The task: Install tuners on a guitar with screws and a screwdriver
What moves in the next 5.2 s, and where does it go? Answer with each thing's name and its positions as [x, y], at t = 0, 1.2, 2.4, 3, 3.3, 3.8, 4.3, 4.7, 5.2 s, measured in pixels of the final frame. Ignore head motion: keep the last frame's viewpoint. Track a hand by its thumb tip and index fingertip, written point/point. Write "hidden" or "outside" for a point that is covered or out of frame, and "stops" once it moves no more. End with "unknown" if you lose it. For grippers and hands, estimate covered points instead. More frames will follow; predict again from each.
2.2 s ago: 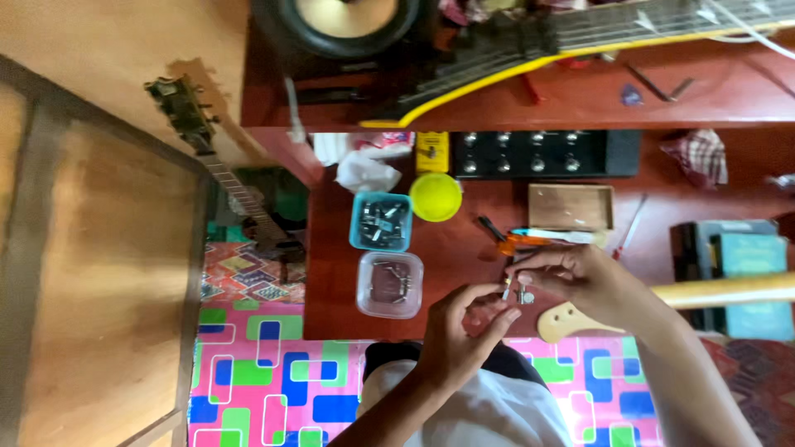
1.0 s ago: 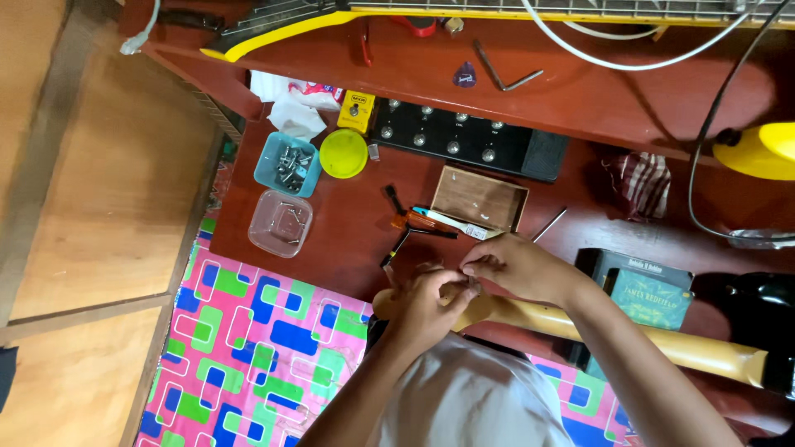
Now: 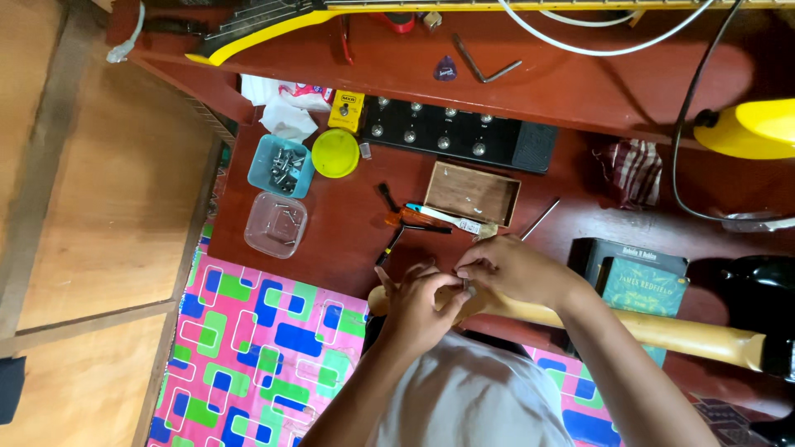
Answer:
blue plastic parts tub: [281, 166] [281, 166] [243, 178] [239, 230] [263, 229] [266, 222] stops
clear plastic tub: [276, 225] [276, 225] [301, 235] [291, 169] [271, 162] stops
chrome guitar tuner: [467, 286] [468, 260] stops
left hand: [470, 297]/[466, 288] [459, 304]/[453, 266] [220, 179]/[215, 195] [214, 235]/[222, 232] [238, 227]/[246, 224] [247, 231]/[246, 241] [244, 229]/[250, 231] stops
right hand: [461, 273]/[457, 275] [477, 287]/[473, 271] [290, 270]/[286, 269] [282, 206]/[285, 211] [252, 206]/[246, 197] [299, 219]/[290, 226] [295, 219]/[289, 221] [275, 220]/[279, 229] [289, 217]/[288, 217]

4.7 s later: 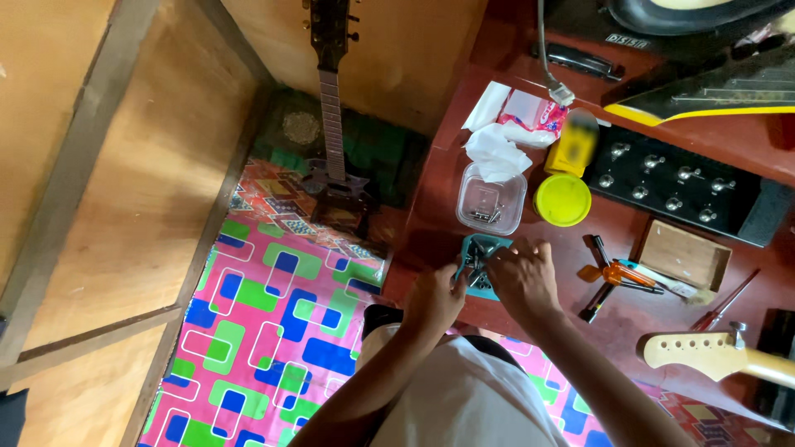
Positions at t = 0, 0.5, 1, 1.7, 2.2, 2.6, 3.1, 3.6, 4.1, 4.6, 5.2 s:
tiny metal screw: hidden hidden hidden [548, 294] [773, 364] [765, 346] hidden hidden hidden hidden hidden
left hand: [463, 275]/[462, 273] [461, 275]/[461, 271] [468, 275]/[465, 271] [490, 279]/[472, 255] [757, 358]/[783, 350] [772, 352]/[774, 345] [760, 351]/[761, 343] [768, 352]/[772, 345] [778, 330]/[794, 327] [771, 354]/[785, 349] [753, 351]/[764, 349]
right hand: [491, 264]/[496, 275] [502, 262]/[501, 261] [501, 256]/[508, 266] [549, 309]/[550, 296] [766, 368]/[770, 365] [771, 353]/[763, 345] [746, 350]/[744, 344] [745, 350]/[744, 349] [743, 350]/[745, 347] [746, 353]/[738, 346] [734, 351]/[727, 339]

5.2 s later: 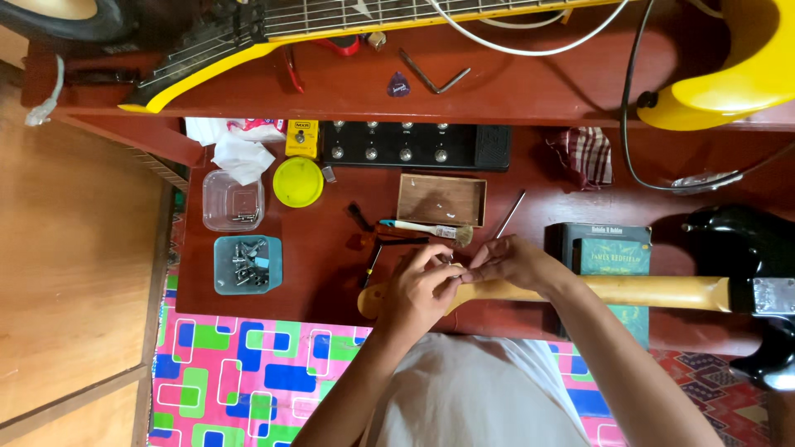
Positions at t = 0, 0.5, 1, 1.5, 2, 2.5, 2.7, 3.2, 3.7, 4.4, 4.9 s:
red-handled screwdriver: [506, 221] [499, 233] [505, 225] [559, 269] [533, 273] [519, 278] [514, 282] [494, 286] [487, 278] [485, 260] [492, 262]
left hand: [457, 279]/[459, 275] [458, 280]/[460, 273] [457, 280]/[459, 274] [453, 278]/[450, 256] [456, 283]/[451, 252] [456, 279]/[451, 254] [461, 281]/[453, 253] [512, 283]/[517, 276] [499, 291]/[505, 274] [491, 282]/[497, 255] [492, 271]/[499, 258]
right hand: [466, 283]/[467, 273] [489, 257]/[484, 247] [486, 248]/[486, 240] [573, 267]/[563, 262] [553, 273]/[548, 260] [531, 276]/[543, 270] [502, 280]/[522, 266] [496, 299]/[495, 292] [488, 286]/[490, 273] [484, 280]/[504, 258] [482, 278]/[504, 241]

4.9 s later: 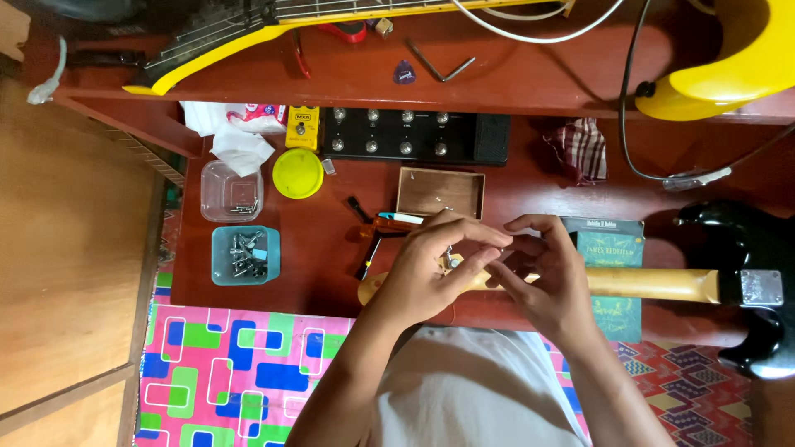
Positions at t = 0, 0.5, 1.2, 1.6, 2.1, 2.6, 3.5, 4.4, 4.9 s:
red-handled screwdriver: [496, 252] [499, 250] [505, 262] [480, 289] [525, 251] [411, 293] [487, 318] [519, 263] [529, 270]
chrome guitar tuner: hidden hidden hidden hidden hidden hidden [287, 260] [445, 267] [444, 264]
left hand: [500, 255]/[508, 242] [503, 255]/[515, 242] [466, 236]/[466, 227] [457, 248]/[459, 250] [453, 250]/[454, 243] [262, 235]/[271, 229] [284, 257]/[288, 265] [451, 269]/[442, 269] [444, 268]/[434, 267]
right hand: [487, 266]/[509, 229] [496, 269]/[497, 257] [496, 263]/[507, 261] [455, 278]/[502, 298] [521, 222]/[547, 257] [406, 270]/[417, 285] [498, 299]/[488, 300] [500, 270]/[503, 276] [510, 278]/[514, 287]

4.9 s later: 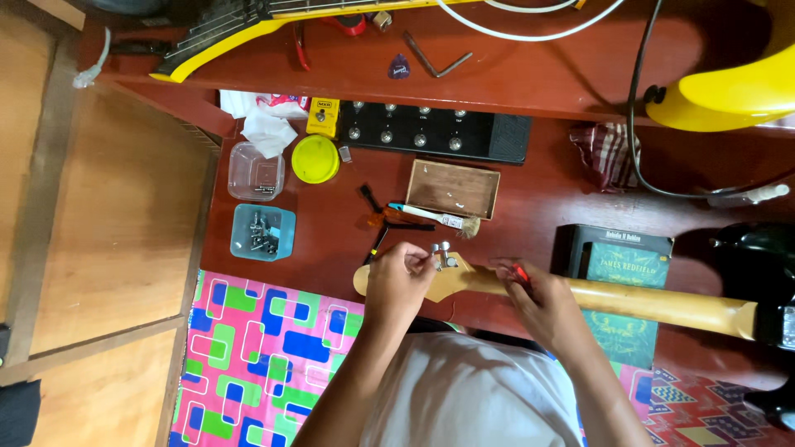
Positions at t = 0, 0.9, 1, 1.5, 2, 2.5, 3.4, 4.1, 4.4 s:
red-handled screwdriver: [518, 272] [316, 279] [258, 264] [194, 244] [183, 239] [284, 272] [427, 256] stops
left hand: [435, 260]/[426, 259] [316, 312]/[321, 294] [276, 298]/[276, 276] [197, 256]/[217, 255] [184, 252]/[206, 246] [288, 290]/[293, 290] [416, 267]/[412, 263] stops
right hand: [497, 278]/[500, 288] [294, 265]/[288, 284] [202, 252]/[207, 253] [289, 227]/[284, 233] [275, 227]/[265, 229] [339, 303]/[337, 306] [443, 279]/[446, 272] stops

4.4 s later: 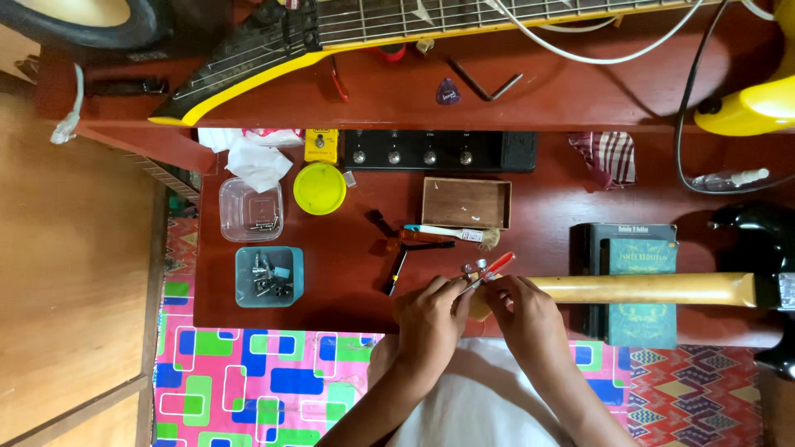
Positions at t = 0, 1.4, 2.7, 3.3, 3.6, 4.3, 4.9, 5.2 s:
red-handled screwdriver: [483, 276] [556, 292] [538, 299] [551, 292] [533, 278] [534, 277] [526, 274] [551, 278]
chrome guitar tuner: [468, 272] [472, 274] [472, 276] hidden hidden hidden [496, 288] [496, 288]
left hand: [468, 290]/[465, 286] [478, 286]/[475, 280] [476, 287]/[473, 285] [567, 315]/[548, 284] [540, 277]/[547, 264] [547, 281]/[557, 263] [555, 285]/[556, 268] [577, 292]/[579, 270]
right hand: [491, 295]/[489, 293] [586, 289]/[574, 288] [546, 305]/[556, 296] [546, 310]/[538, 309] [532, 305]/[517, 283] [520, 289]/[515, 281] [514, 273]/[533, 267] [534, 274]/[539, 281]

